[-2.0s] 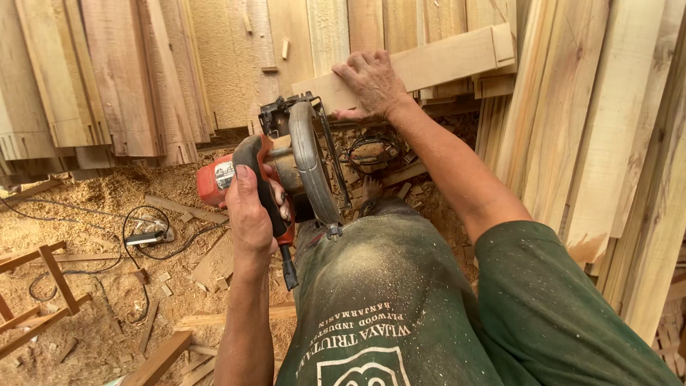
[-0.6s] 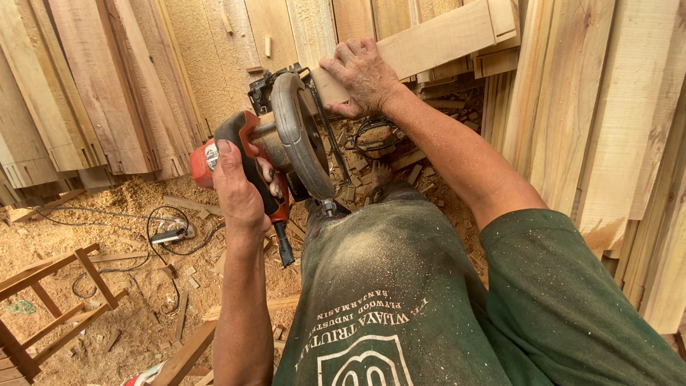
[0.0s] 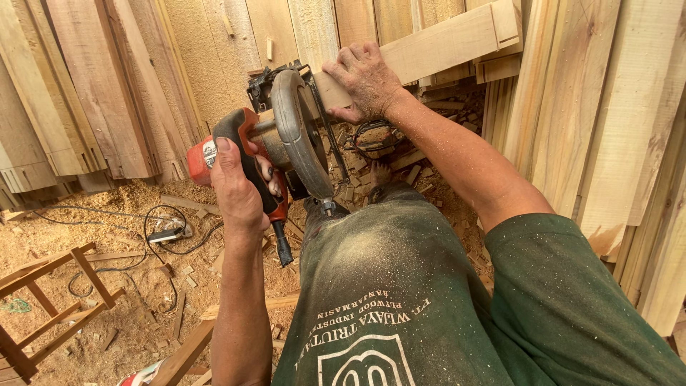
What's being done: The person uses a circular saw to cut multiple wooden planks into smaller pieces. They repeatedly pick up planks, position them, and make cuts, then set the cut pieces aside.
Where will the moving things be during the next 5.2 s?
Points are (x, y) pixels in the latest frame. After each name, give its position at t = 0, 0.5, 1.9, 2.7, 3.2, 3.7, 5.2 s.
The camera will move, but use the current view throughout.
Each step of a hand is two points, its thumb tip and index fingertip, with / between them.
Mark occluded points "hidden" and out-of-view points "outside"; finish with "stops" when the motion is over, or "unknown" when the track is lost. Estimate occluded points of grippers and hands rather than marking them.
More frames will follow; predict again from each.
red circular saw: (267, 146) (262, 136) (245, 64) (271, 179) (263, 151) (248, 107) (239, 214)
left hand: (219, 142)/(253, 149) (212, 130)/(248, 139) (179, 37)/(222, 66) (232, 177)/(265, 171) (217, 149)/(252, 156) (192, 83)/(236, 93) (209, 215)/(239, 202)
right hand: (331, 113)/(329, 66) (331, 114)/(330, 67) (332, 111)/(333, 65) (330, 118)/(329, 69) (331, 119)/(329, 69) (332, 116)/(330, 68) (378, 109)/(369, 50)

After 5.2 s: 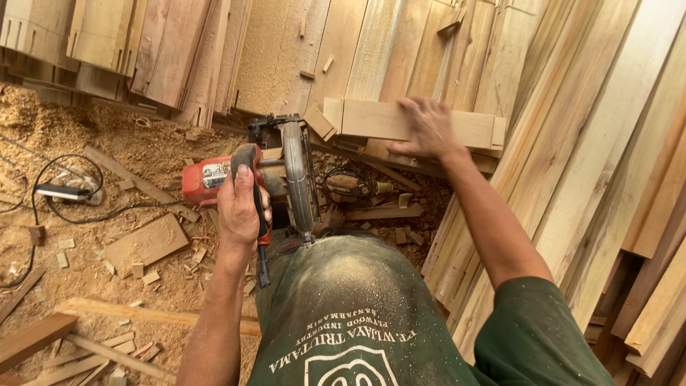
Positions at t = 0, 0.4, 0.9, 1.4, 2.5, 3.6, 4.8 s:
red circular saw: (263, 180) (264, 183) (275, 176) (286, 166) (295, 165) (295, 163) (289, 169)
pale wooden plank: (413, 123) (392, 151) (423, 172) (437, 93) (448, 78) stops
brown wooden plank: (403, 54) (403, 54) (403, 54) (403, 54) (403, 54) (414, 88) (448, 169)
left hand: (241, 168)/(262, 170) (241, 174)/(260, 163) (248, 170)/(263, 160) (253, 158)/(268, 157) (272, 155)/(283, 154) (267, 161)/(280, 167) (269, 164)/(285, 169)
right hand: (389, 151)/(401, 105) (403, 181)/(406, 170) (407, 196)/(432, 188) (428, 116)/(463, 102) (398, 147)/(392, 152) (385, 171)/(383, 172) (451, 197)/(448, 198)

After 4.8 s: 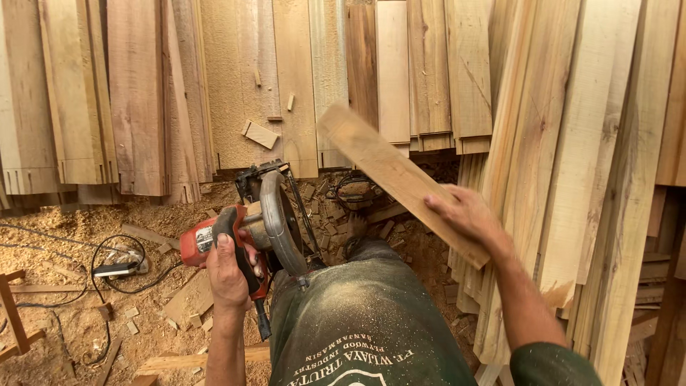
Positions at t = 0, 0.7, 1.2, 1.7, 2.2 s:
red circular saw: (247, 231) (246, 233) (246, 243) (284, 223) (288, 211)
brown wooden plank: (402, 184) (395, 136) (393, 140) (402, 141) (406, 137)
left hand: (221, 236)/(245, 229) (218, 241)/(238, 224) (210, 256)/(233, 230) (252, 223)/(279, 221) (257, 211)/(282, 214)
right hand: (430, 199)/(434, 195) (347, 175)/(347, 117) (336, 174)/(342, 126) (333, 172)/(339, 133) (333, 169)/(338, 131)

